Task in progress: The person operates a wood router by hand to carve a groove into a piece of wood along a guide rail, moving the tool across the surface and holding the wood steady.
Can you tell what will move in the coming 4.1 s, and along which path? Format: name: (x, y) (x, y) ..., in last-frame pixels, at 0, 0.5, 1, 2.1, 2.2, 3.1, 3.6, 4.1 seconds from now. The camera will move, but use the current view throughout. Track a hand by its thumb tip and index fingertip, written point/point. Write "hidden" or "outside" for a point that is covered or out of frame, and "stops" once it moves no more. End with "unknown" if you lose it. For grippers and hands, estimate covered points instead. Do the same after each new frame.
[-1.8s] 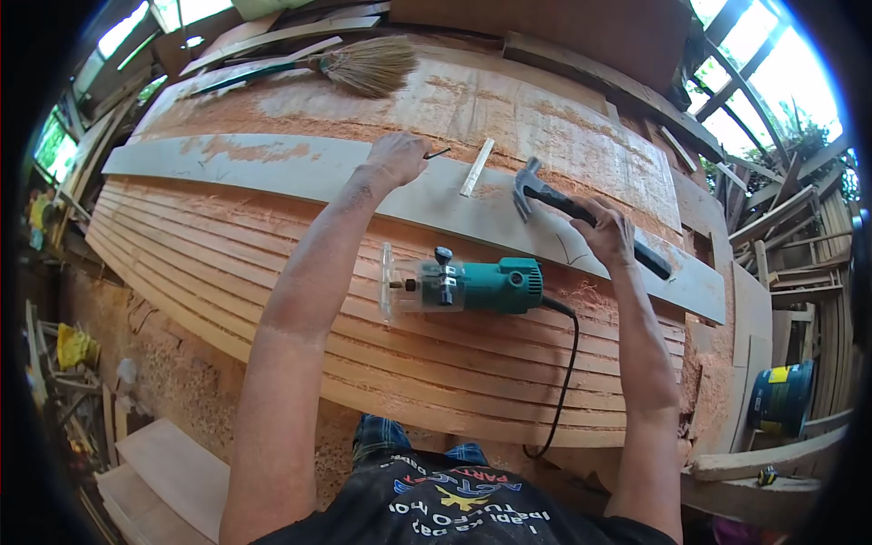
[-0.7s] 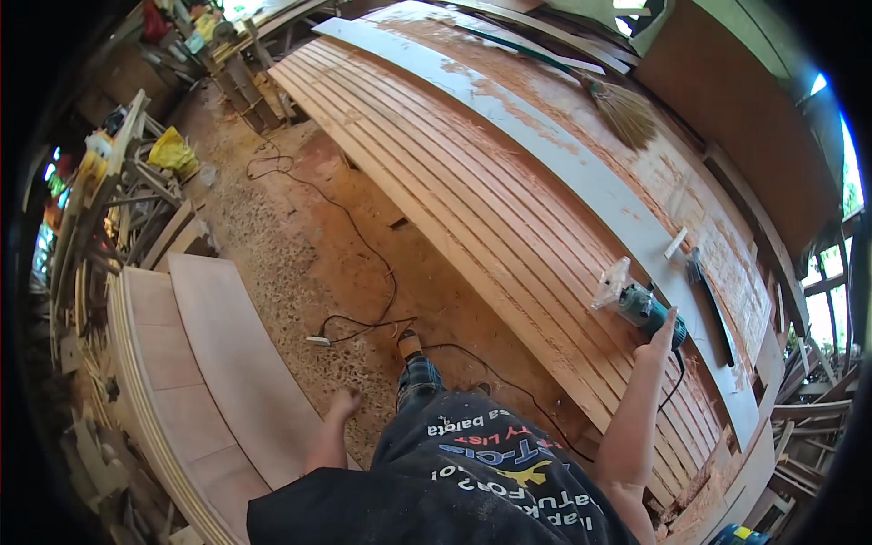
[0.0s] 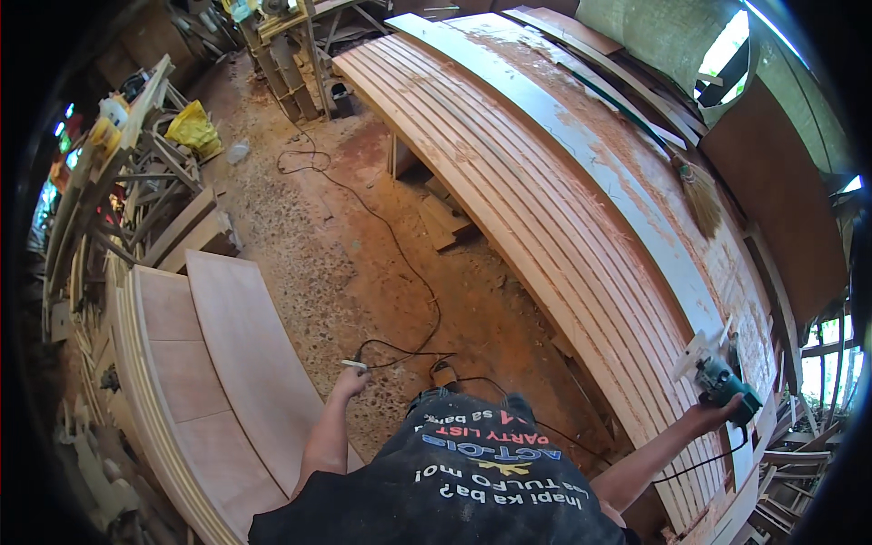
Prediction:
teal wood router with clear base: (718, 380) (738, 267) (566, 59) (446, 65) (442, 66) (431, 69) (404, 65) (413, 48)
left hand: (372, 373)/(366, 373) (349, 331)/(351, 333) (295, 334)/(297, 341) (280, 77)/(286, 75) (296, 59)/(303, 57) (372, 11)/(380, 12) (398, 21)/(418, 24) (419, 10)/(428, 17)
right hand: (741, 390)/(743, 388) (776, 283)/(772, 256) (592, 34)/(617, 36) (430, 43)/(463, 40) (423, 42)/(462, 43) (416, 47)/(439, 50) (399, 56)/(413, 61) (410, 34)/(419, 39)

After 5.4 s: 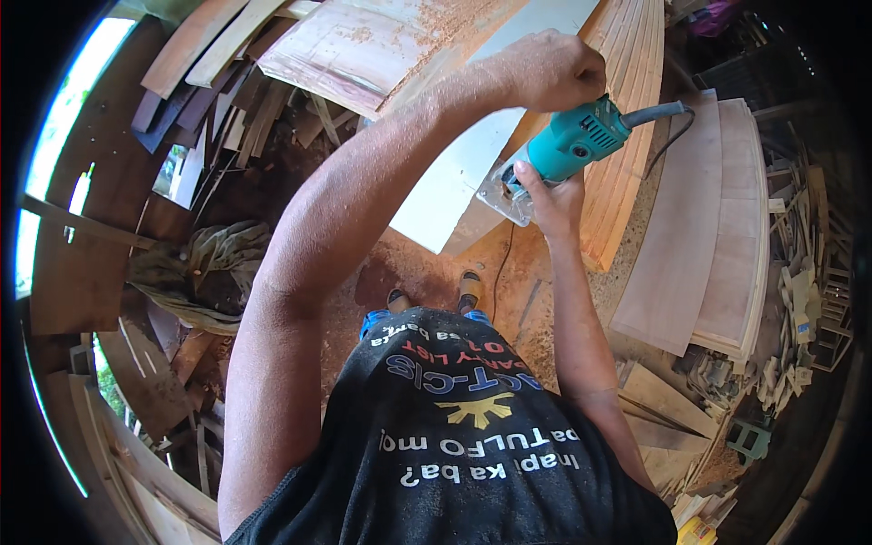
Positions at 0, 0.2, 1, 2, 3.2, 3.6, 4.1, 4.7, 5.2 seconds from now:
teal wood router with clear base: (561, 150) (564, 151) (549, 179) (560, 164) (569, 150) (574, 138) (566, 120) (555, 112) (558, 116)
left hand: (603, 89)/(592, 82) (593, 96)/(581, 82) (481, 210)/(489, 169) (486, 194)/(493, 148) (499, 185)/(500, 127) (496, 171)/(502, 111) (490, 154)/(499, 99) (490, 197)/(502, 166) (493, 198)/(505, 162)
right hand: (521, 160)/(551, 139) (520, 166)/(551, 145) (508, 188)/(527, 173) (511, 178)/(539, 162) (519, 164)/(551, 148) (526, 150)/(559, 135) (522, 136)/(563, 123) stops

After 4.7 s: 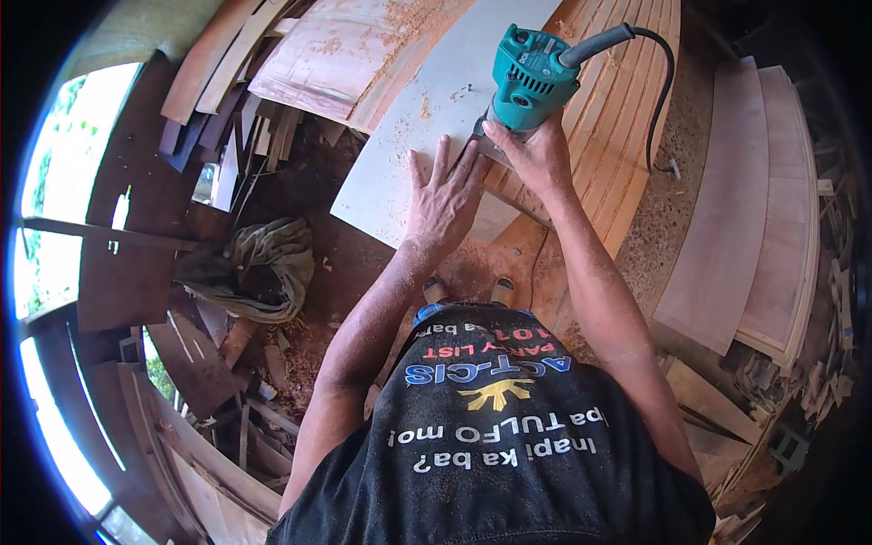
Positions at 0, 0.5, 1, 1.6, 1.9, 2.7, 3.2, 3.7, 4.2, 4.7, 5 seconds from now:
teal wood router with clear base: (526, 86) (531, 91) (536, 78) (538, 69) (541, 62) (549, 46) (555, 38) (559, 30) (562, 25) (564, 20) (566, 19)
left hand: (473, 187)/(481, 153) (476, 188)/(483, 149) (490, 178)/(487, 140) unknown
right hand: (485, 124)/(532, 91) (487, 126)/(536, 93) (492, 114)/(538, 87) (497, 102)/(542, 80) (501, 94)/(544, 71) (511, 78)/(551, 61) (517, 68)/(557, 51) (520, 61)/(563, 44) (526, 52)/(569, 35) (533, 45)/(571, 31) (533, 41)/(572, 27)

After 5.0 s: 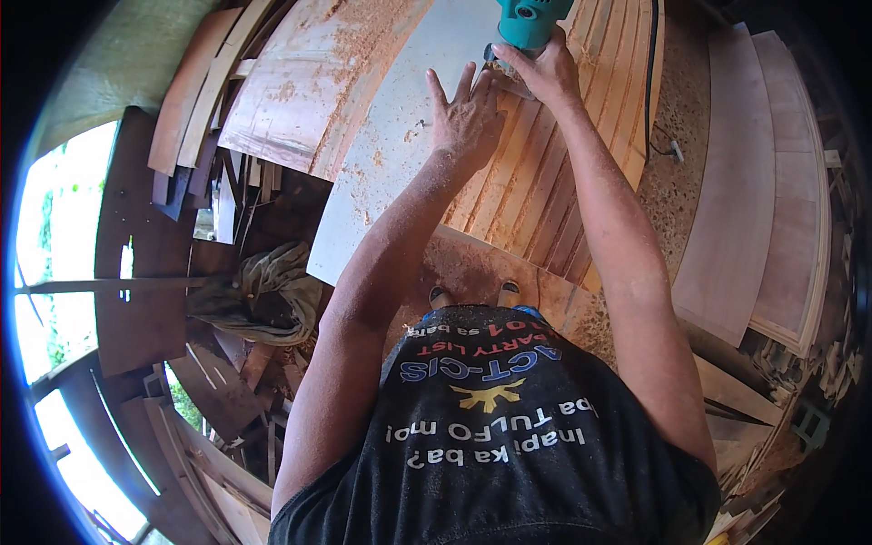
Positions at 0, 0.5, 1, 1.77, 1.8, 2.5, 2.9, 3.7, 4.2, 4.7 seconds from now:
teal wood router with clear base: (529, 16) (529, 12) (533, 2) (547, 3) (547, 2) (514, 7) (519, 5) outside outside outside
right hand: (493, 49)/(538, 23) (500, 37)/(543, 16) (500, 36)/(542, 14) (510, 29)/(551, 7) (509, 29)/(550, 7) (491, 35)/(535, 12) (494, 33)/(537, 11) (503, 22)/outside (508, 18)/outside (509, 10)/outside

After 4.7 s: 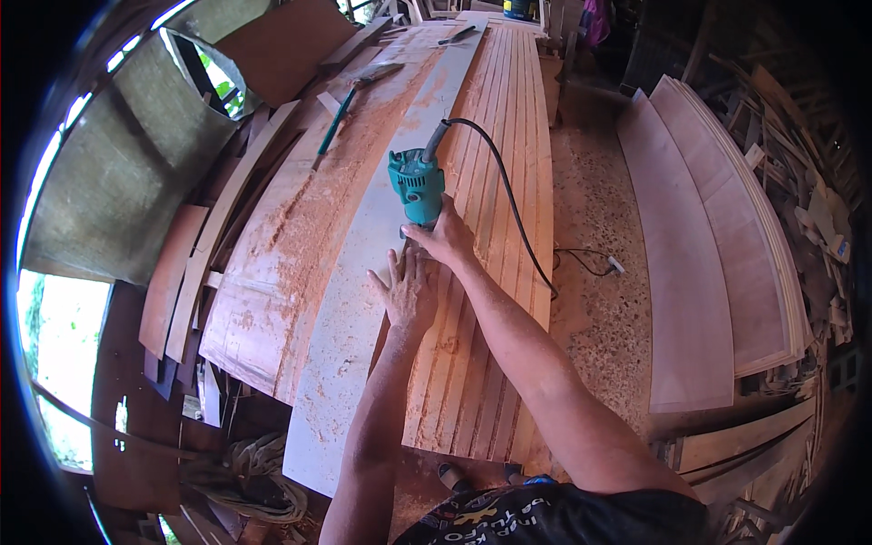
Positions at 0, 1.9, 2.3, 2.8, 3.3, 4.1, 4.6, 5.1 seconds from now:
teal wood router with clear base: (418, 191) (433, 156) (437, 153) (440, 146) (440, 144) (434, 150) (439, 138) (441, 133)
left hand: (431, 274)/(415, 251) (491, 299)/(473, 267) (454, 249)/(433, 223) (458, 236)/(434, 217) (455, 233)/(433, 212) (453, 237)/(434, 213) (456, 226)/(438, 202) (458, 218)/(440, 195)
right hand: (407, 226)/(438, 191) (413, 193)/(442, 166) (414, 189)/(446, 162) (416, 181)/(442, 157) (414, 179)/(447, 153) (418, 184)/(446, 155) (421, 174)/(451, 148) (423, 168)/(451, 144)

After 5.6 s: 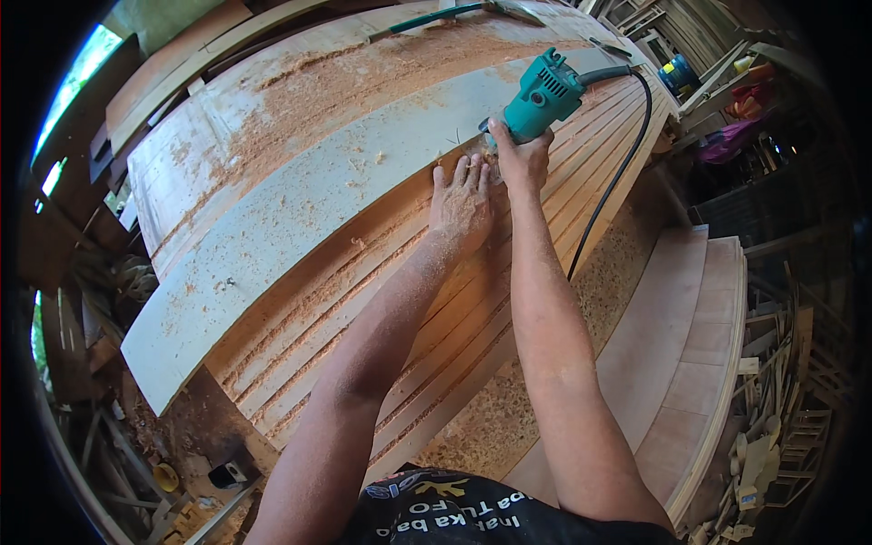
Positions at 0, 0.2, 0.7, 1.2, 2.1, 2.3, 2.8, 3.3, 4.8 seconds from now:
teal wood router with clear base: (538, 102) (541, 101) (548, 98) (552, 94) (564, 102) (561, 103) (562, 99) hidden (582, 91)

